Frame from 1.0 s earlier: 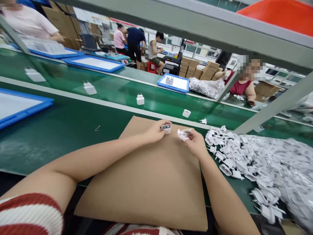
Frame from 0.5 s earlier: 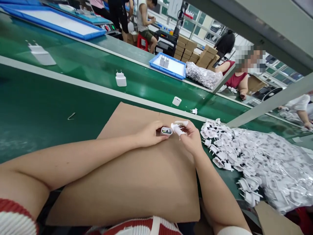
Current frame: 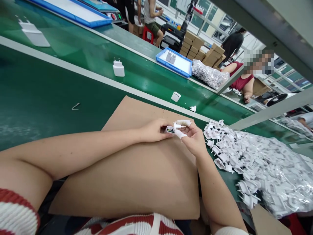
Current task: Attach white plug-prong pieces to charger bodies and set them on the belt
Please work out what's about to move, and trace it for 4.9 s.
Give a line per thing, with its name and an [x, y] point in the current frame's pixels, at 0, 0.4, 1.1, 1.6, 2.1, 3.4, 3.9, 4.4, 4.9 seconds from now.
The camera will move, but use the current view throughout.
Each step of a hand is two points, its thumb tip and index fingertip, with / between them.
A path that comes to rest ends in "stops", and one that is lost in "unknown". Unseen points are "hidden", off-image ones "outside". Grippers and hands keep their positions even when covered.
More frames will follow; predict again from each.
white charger body: [170, 130] [168, 130] [168, 130] [168, 129] [169, 131] [183, 96] [170, 92] stops
white plug-prong piece: [178, 130] [171, 129] [172, 130] [171, 128] [173, 130] [185, 90] [172, 87] stops
white charger body: [176, 97] [176, 97] [176, 97] [176, 97] [176, 97] [138, 101] [134, 100] [149, 124] [171, 134]
white plug-prong piece: [193, 108] [193, 108] [193, 108] [193, 108] [193, 108] [193, 108] [124, 69] [180, 139] [197, 151]
left hand: [175, 136]/[174, 132] [173, 136]/[169, 133] [174, 136]/[169, 134] [173, 136]/[169, 133] [174, 135]/[168, 133] [154, 113]/[154, 109] [154, 117]/[154, 114] [159, 125]/[161, 117] [168, 131]/[165, 124]
right hand: [176, 130]/[177, 125] [178, 133]/[171, 132] [178, 132]/[170, 130] [178, 131]/[171, 130] [178, 132]/[173, 132] [186, 99]/[192, 90] [146, 89]/[146, 85] [177, 120]/[178, 119] [179, 127]/[179, 123]

